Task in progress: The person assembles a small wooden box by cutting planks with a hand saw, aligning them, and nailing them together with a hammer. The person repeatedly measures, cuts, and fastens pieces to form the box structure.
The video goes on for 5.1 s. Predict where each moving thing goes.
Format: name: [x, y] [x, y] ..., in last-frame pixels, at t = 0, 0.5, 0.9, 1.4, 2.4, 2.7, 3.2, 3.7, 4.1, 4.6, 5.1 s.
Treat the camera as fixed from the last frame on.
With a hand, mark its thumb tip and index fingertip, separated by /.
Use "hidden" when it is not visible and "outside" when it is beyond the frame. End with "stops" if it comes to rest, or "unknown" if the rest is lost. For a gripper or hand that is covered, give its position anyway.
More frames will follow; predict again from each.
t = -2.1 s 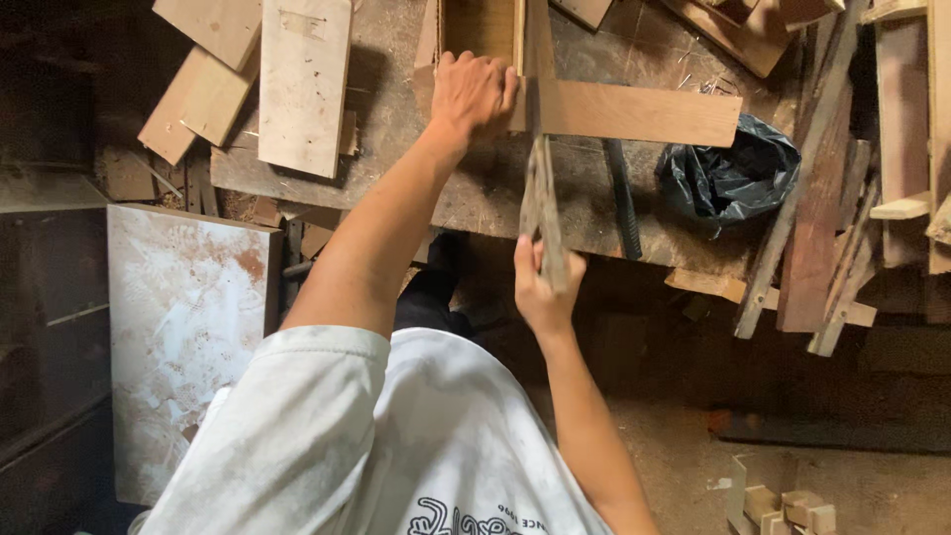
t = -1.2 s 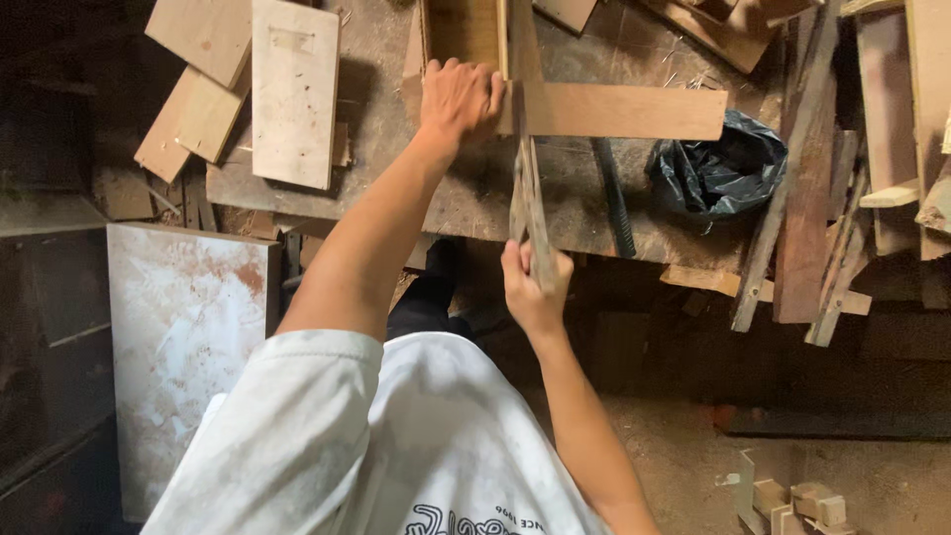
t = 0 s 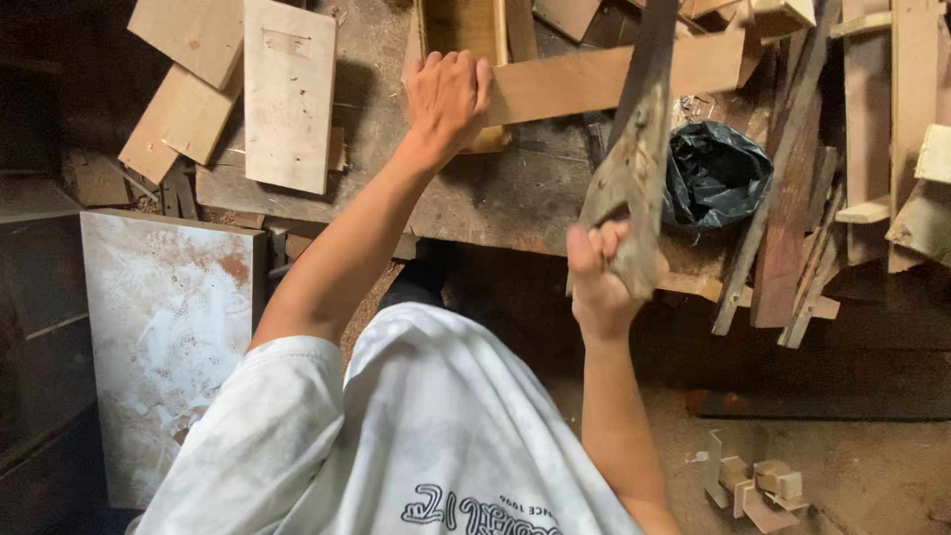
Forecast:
hand saw: [642, 104] outside outside [635, 12] stops
long thin wooden plank: [587, 82] [536, 12] [427, 50] [436, 58] [481, 14] [485, 22] [500, 60] [509, 70] [517, 67] [518, 61] [469, 103]
thick brown wooden block: hidden hidden [527, 22] [527, 22] [527, 22] [512, 97] [481, 160] [481, 160] [474, 130] [484, 78] [512, 77]
left hand: [481, 60]/[470, 74] [433, 74]/[425, 99] [401, 138]/[405, 162] [432, 155]/[432, 171] [440, 140]/[434, 152] [443, 138]/[437, 152] [445, 142]/[438, 157] [482, 180]/[414, 179] [523, 162]/[447, 161] [479, 108]/[469, 102] [460, 100]/[448, 89]
right hand: [577, 235]/[602, 252] [613, 97]/[635, 115] [616, 59]/[625, 57] [555, 42]/[579, 14] [569, 112]/[552, 19] [524, 159]/[542, 83] [536, 123]/[519, 49] [532, 102]/[519, 41] [530, 107]/[543, 43] [495, 97]/[534, 70] [508, 125]/[505, 118]

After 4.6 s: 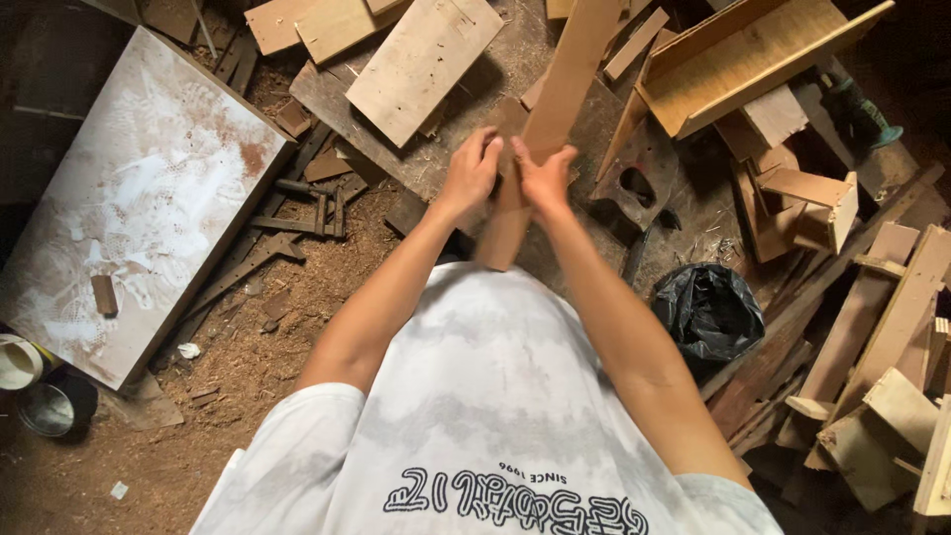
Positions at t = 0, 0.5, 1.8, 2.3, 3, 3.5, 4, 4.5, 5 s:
hand saw: [642, 160] [642, 160] [618, 106] [708, 49] [563, 145] [567, 147] [566, 170] [572, 174] [567, 166]
long thin wooden plank: [550, 126] [491, 130] [467, 137] [480, 146] [474, 150] [493, 144] [479, 149] [477, 150] [472, 133]
left hand: [495, 141]/[491, 130] [485, 123]/[481, 108] [495, 163]/[506, 107] [521, 161]/[520, 116] [542, 186]/[516, 119] [543, 148]/[537, 119] [524, 138]/[516, 113] [526, 131]/[519, 111] [523, 120]/[512, 104]
right hand: [514, 140]/[558, 142] [511, 169]/[512, 161] [573, 161]/[593, 147] [671, 124]/[662, 145] [577, 240]/[582, 254] [576, 259]/[578, 275] [581, 266]/[584, 282] [585, 271]/[590, 284] [579, 261]/[583, 274]

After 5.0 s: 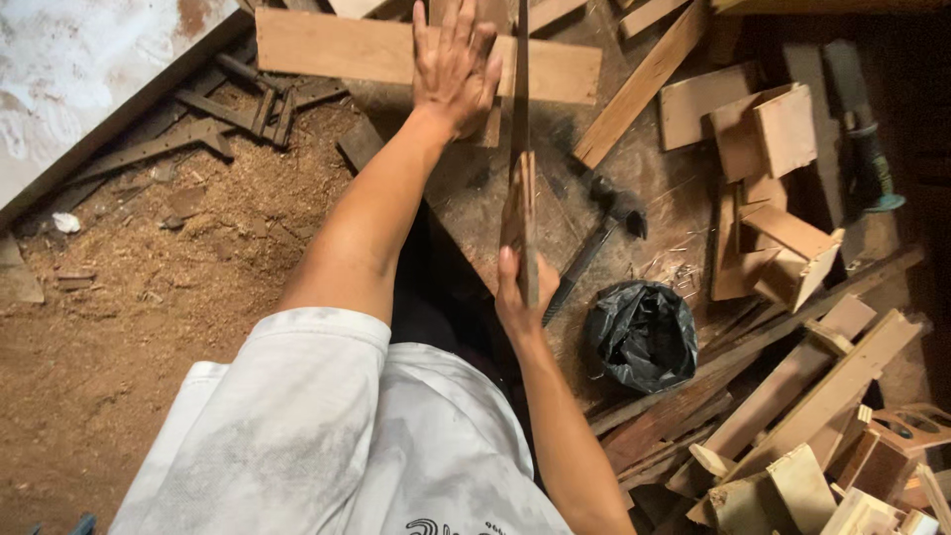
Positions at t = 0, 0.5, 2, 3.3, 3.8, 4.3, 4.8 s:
hand saw: [522, 134] [512, 118] [513, 122] [635, 159] [676, 181] stops
long thin wooden plank: [428, 56] [424, 62] [423, 47] [439, 43] [434, 55] [467, 11] [461, 3]
open three-sided wooden box: [810, 4] [810, 4] [810, 4] [810, 4] [810, 4] [810, 4] outside
left hand: [494, 60]/[486, 34] [491, 49]/[489, 5] [492, 34]/outside [503, 104]/[493, 5] [496, 106]/[484, 14] [509, 54]/outside [495, 58]/outside
right hand: [506, 252]/[508, 267] [493, 222]/[495, 244] [492, 234]/[500, 258] [580, 212]/[597, 231] [609, 101]/[624, 120] [726, 36]/[721, 56] [760, 30]/[741, 35]

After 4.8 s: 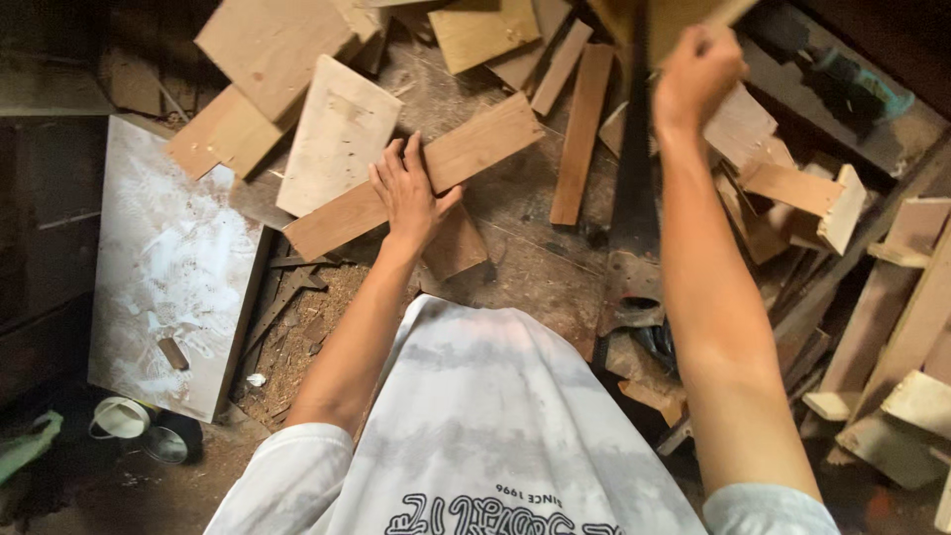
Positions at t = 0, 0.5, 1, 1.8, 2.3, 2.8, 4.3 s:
long thin wooden plank: [415, 175] [393, 155] [373, 163] [373, 172] [373, 175] [374, 174] [385, 183]
open three-sided wooden box: [669, 22] [798, 82] [767, 70] [739, 34] [741, 36] [743, 38] [493, 251]
left hand: [460, 191]/[416, 135] [429, 157]/[372, 121] [414, 158]/[356, 125] [416, 161]/[362, 129] [413, 156]/[359, 125] [417, 158]/[365, 129] [433, 197]/[426, 136]
right hand: [700, 25]/[683, 36] [865, 41]/[844, 29] [870, 36]/[840, 40] outside unknown

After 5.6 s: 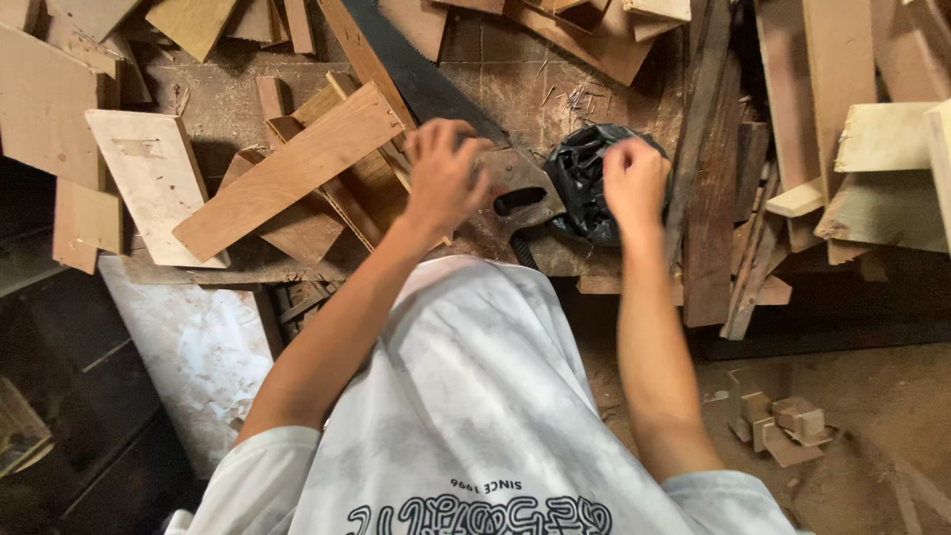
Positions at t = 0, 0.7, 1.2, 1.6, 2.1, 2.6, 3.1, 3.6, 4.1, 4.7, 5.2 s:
long thin wooden plank: [288, 171] [288, 171] [288, 171] [287, 178] [283, 179] [262, 226] [284, 195] [253, 180] [253, 172] [254, 164] [266, 174]
open three-sided wooden box: [357, 175] [357, 175] [357, 175] [357, 175] [357, 175] [388, 175] [396, 168] [393, 167] [398, 178] [407, 175] [407, 175]
left hand: [486, 168]/[487, 145] [573, 202]/[588, 163] [574, 209]/[585, 184] [402, 165]/[368, 121] [327, 155]/[271, 112] [304, 194]/[236, 162] [352, 195]/[239, 173] [328, 150]/[256, 95] [348, 165]/[323, 98] [335, 162]/[283, 93] [340, 171]/[306, 124]
right hand: [615, 148]/[611, 150] [616, 175]/[632, 137] [610, 167]/[615, 167] [612, 150]/[616, 153] [483, 158]/[485, 185] [430, 171]/[436, 159] [434, 165]/[441, 162] [429, 176]/[443, 175] [415, 163]/[431, 148] [395, 101]/[416, 92] [393, 104]/[415, 101]

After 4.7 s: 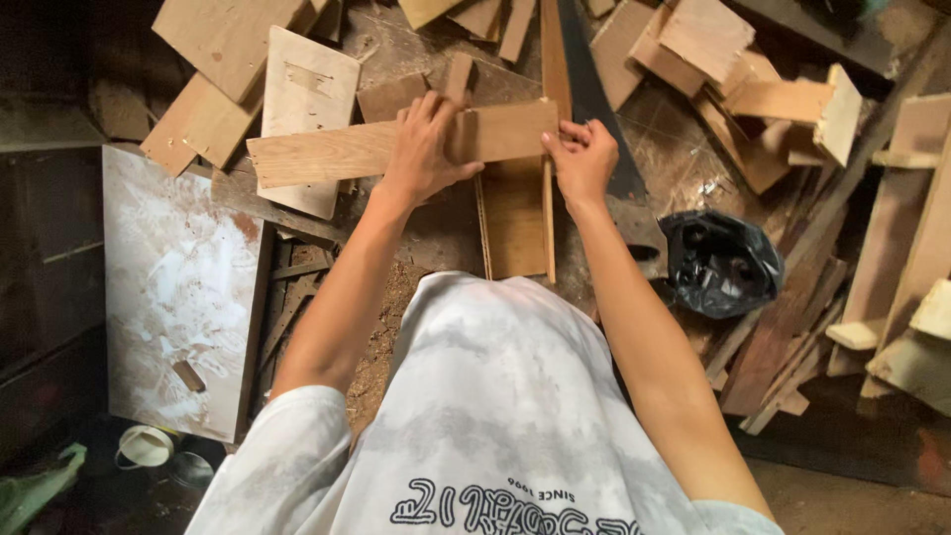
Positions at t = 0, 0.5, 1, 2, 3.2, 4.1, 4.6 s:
long thin wooden plank: [404, 143] [410, 162] [404, 166] [404, 166] [394, 158] [389, 149] [381, 142]
left hand: [476, 169]/[468, 92] [472, 177]/[463, 123] [470, 175]/[456, 123] [470, 177]/[456, 121] [531, 123]/[532, 109] [536, 119]/[535, 109] [531, 124]/[532, 100]
right hand: [547, 134]/[570, 135] [545, 136]/[569, 144] [543, 138]/[569, 145] [544, 134]/[572, 143] [552, 122]/[545, 111] [567, 150]/[571, 138] [587, 247]/[621, 213]

